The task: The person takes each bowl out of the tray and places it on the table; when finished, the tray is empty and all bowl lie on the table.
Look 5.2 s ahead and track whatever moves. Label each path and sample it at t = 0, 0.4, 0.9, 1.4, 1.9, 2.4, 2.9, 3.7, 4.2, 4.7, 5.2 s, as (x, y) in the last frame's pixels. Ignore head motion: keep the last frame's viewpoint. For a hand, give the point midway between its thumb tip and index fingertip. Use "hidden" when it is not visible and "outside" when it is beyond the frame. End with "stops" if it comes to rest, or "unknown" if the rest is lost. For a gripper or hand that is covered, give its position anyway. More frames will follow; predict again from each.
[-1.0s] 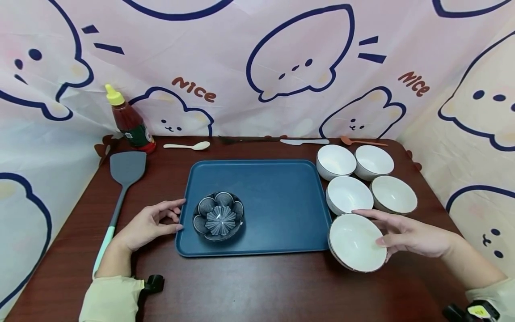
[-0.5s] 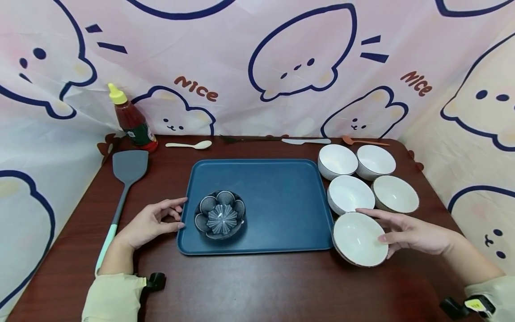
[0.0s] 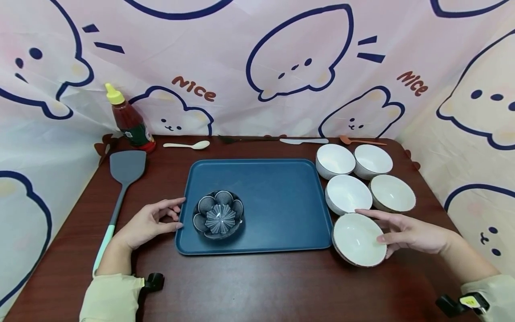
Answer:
dark blue flower-patterned bowl: (218, 216) (218, 216) (218, 216) (218, 216) (218, 216) (218, 216) (218, 216) (221, 214) (243, 206) (280, 202) (328, 208)
right hand: (364, 224) (365, 223) (381, 207) (355, 198) (311, 192) (271, 187) (235, 193) (230, 200) (250, 192) (288, 187) (336, 193)

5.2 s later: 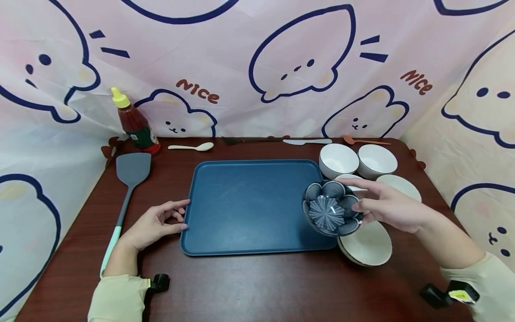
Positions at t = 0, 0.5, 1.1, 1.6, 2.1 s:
dark blue flower-patterned bowl: (332, 208) (376, 218) (415, 222) (417, 227) (417, 235)
right hand: (340, 193) (383, 200) (417, 206) (420, 212) (421, 222)

